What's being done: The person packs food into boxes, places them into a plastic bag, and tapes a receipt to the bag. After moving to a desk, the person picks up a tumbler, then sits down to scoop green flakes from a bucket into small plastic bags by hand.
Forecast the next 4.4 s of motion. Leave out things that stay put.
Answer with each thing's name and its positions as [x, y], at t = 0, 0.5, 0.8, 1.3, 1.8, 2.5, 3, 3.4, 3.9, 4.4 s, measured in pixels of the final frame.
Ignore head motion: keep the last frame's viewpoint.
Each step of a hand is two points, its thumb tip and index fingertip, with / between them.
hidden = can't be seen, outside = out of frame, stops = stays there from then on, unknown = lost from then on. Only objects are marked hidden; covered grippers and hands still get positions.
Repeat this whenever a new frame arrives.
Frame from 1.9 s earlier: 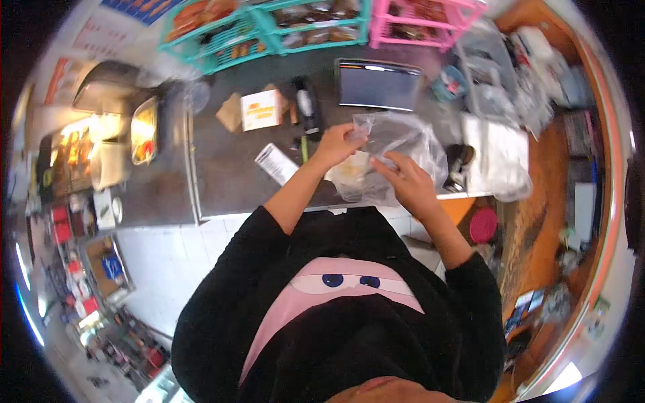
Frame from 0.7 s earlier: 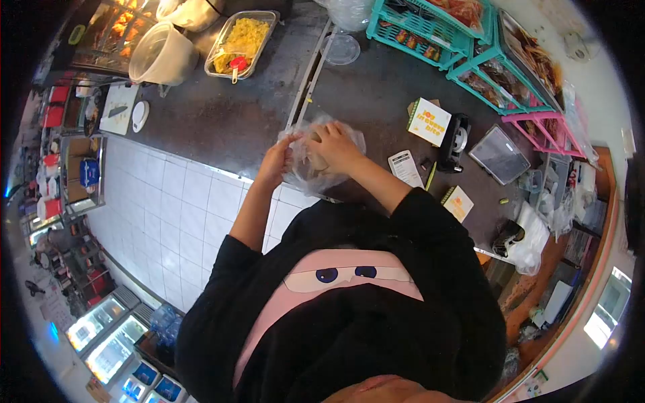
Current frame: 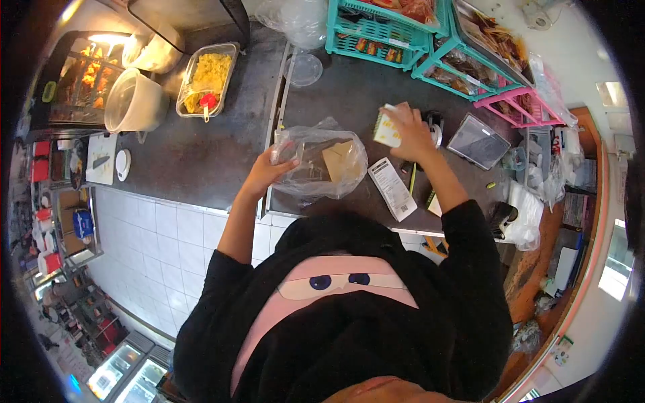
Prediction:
clear plastic bag: [319, 161] [321, 163] [318, 164] [322, 166] [326, 171] [312, 159] [312, 159] [312, 159] [315, 185] [330, 172]
brown paper food box: [391, 118] [395, 122] [362, 108] [308, 168] [319, 168] stops
white and yellow printed food box: [389, 127] [391, 169] [391, 169] [391, 169] [390, 143] [387, 163] [458, 183] [436, 177] [339, 159] [353, 167]
white paper receipt: [392, 188] [392, 188] [392, 188] [392, 188] [392, 188] [346, 174] [369, 162] [393, 160] stops
left hand: [296, 157]/[293, 142] [297, 154]/[295, 145] [283, 148]/[291, 147] [280, 154]/[286, 156] [307, 167]/[306, 155] [353, 171]/[349, 171] [380, 154]/[372, 151] [425, 218]/[442, 180] [294, 167]/[282, 158] [288, 167]/[292, 164]
right hand: [395, 149]/[383, 110] [404, 141]/[382, 112] [368, 127]/[363, 81] [310, 176]/[299, 157] [386, 170]/[392, 123] [383, 167]/[384, 132] [471, 186]/[454, 174] [450, 176]/[434, 164] [334, 161]/[341, 138] [408, 189]/[424, 167]

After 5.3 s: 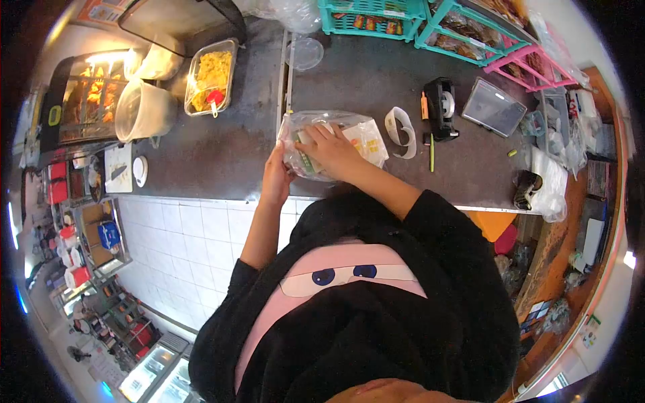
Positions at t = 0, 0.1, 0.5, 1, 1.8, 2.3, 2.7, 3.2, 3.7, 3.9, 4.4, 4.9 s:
clear plastic bag: [328, 146] [329, 146] [338, 141] [332, 144] [341, 149] [433, 86] [398, 84] [357, 168] [342, 162] [344, 148] [330, 155] [324, 147]
white and yellow printed food box: [366, 143] [366, 143] [366, 143] [366, 143] [368, 132] [454, 74] [411, 56] [360, 149] [345, 144] [350, 136] [346, 128] [346, 128]
white and yellow printed food box: [314, 149] [314, 149] [312, 148] [312, 148] [343, 174] [452, 120] [426, 109] [375, 194] [347, 197] [343, 174] [334, 175] [334, 175]
left hand: [278, 144]/[289, 135] [278, 142]/[293, 137] [286, 137]/[286, 138] [328, 163]/[309, 126] [339, 135]/[339, 144] [433, 61]/[438, 34] [377, 83]/[356, 67] [337, 174]/[344, 148] [336, 172]/[324, 150] [326, 156]/[324, 139] [323, 155]/[322, 146] [321, 137]/[317, 138]
right hand: [316, 165]/[296, 143] [317, 167]/[298, 144] [398, 159]/[388, 141] [336, 114]/[328, 128] [395, 134]/[403, 109] [457, 170]/[453, 158] [544, 131]/[547, 130] [531, 127]/[536, 120] [551, 122]/[554, 121] [516, 108]/[512, 104] [338, 143]/[335, 140] [333, 150]/[331, 138]

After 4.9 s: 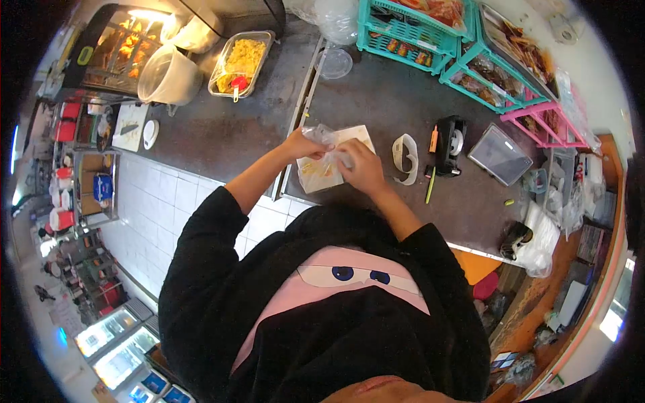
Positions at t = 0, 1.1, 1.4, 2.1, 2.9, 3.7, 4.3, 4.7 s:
clear plastic bag: [331, 155] [337, 162] [338, 163] [338, 162] [338, 161] [338, 162] [337, 159] [356, 165]
white and yellow printed food box: [354, 142] [354, 142] [354, 142] [354, 142] [354, 142] [354, 142] [354, 143] [379, 151]
white and yellow printed food box: [319, 171] [319, 171] [319, 171] [319, 171] [319, 171] [319, 171] [330, 178] [352, 183]
left hand: [330, 146]/[326, 146] [325, 160]/[325, 153] [325, 161]/[328, 153] [326, 161]/[324, 152] [325, 162]/[324, 155] [325, 168]/[325, 159] [318, 153]/[320, 145] [376, 156]/[383, 134]
right hand: [337, 161]/[339, 148] [341, 166]/[343, 161] [339, 169]/[342, 163] [341, 168]/[342, 162] [342, 167]/[344, 160] [342, 165]/[343, 158] [341, 186]/[342, 183] [414, 149]/[422, 145]

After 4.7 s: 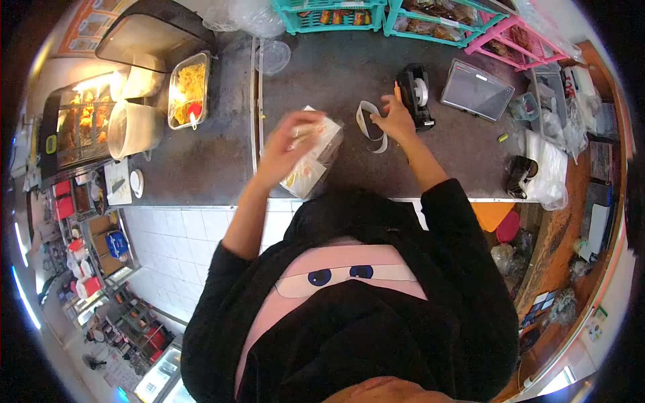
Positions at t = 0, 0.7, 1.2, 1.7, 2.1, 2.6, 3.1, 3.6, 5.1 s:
clear plastic bag: [310, 153] [299, 148] [299, 148] [299, 148] [296, 153] [310, 137] [335, 96] stops
white and yellow printed food box: [321, 133] [308, 129] [308, 129] [308, 129] [308, 129] [319, 115] [340, 73] stops
white and yellow printed food box: [301, 175] [287, 169] [287, 169] [287, 169] [287, 169] [297, 151] [322, 110] stops
white paper receipt: [371, 126] [364, 160] [350, 174] [334, 180] [308, 161] [318, 146] [345, 106] stops
left hand: [317, 140]/[318, 115] [373, 135]/[368, 135] [372, 173]/[352, 153] [348, 190]/[331, 166] [288, 184]/[285, 183] [301, 166]/[301, 164] [331, 134]/[326, 135] stops
right hand: [376, 114]/[384, 106] [434, 111]/[431, 120] [426, 131]/[426, 140] [350, 160]/[362, 154] [320, 127]/[334, 122] [428, 103]/[424, 118] [427, 131]/[428, 137] [351, 116]/[360, 120] [359, 129]/[365, 130]

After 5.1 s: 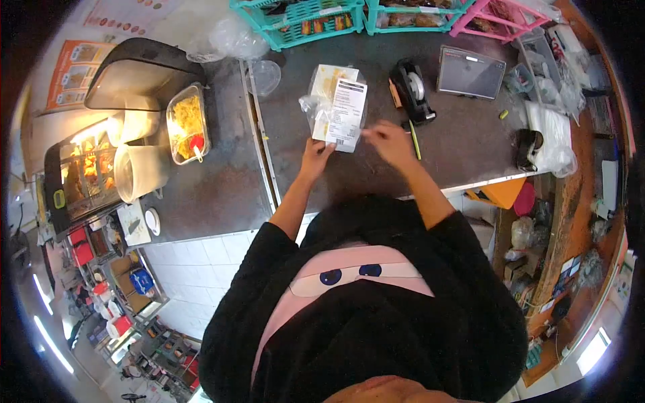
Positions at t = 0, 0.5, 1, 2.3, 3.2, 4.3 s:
clear plastic bag: [333, 105] [331, 102] [327, 99] [575, 201] [577, 191] [577, 191]
white paper receipt: [346, 115] [345, 114] [330, 105] [576, 210] [579, 204] [579, 204]
left hand: [334, 146]/[331, 143] [331, 146]/[329, 143] [331, 90]/[331, 79] [595, 210]/[597, 207] unknown
right hand: [363, 136]/[369, 135] [349, 130]/[370, 121] [432, 218]/[435, 218] [457, 299]/[452, 300] [551, 296]/[551, 296] [606, 304]/[608, 307]

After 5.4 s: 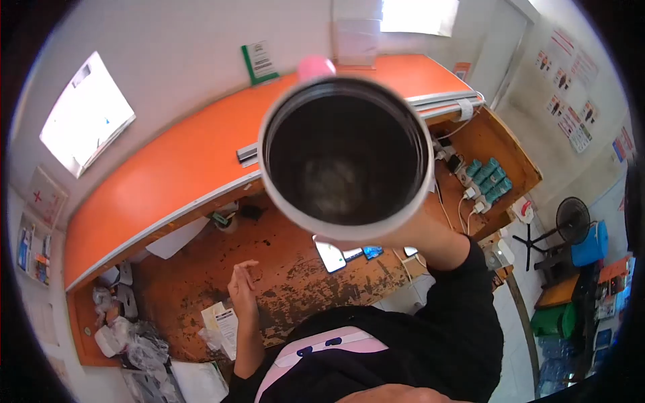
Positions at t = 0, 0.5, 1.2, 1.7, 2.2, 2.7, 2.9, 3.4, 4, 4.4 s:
stickered tumbler with pink handle: [345, 156] [553, 257] hidden hidden hidden hidden [580, 200] [361, 41] [324, 57] [327, 58]
left hand: [241, 268]/[253, 273] [344, 308]/[334, 314] [345, 322]/[337, 327] [347, 322]/[338, 325] [354, 323]/[344, 322] [353, 321]/[354, 325] [338, 330]/[342, 332] [293, 367]/[293, 363] [231, 301]/[232, 295] [279, 204]/[283, 197]
right hand: [323, 240]/[333, 137] [543, 252]/[579, 203] unknown

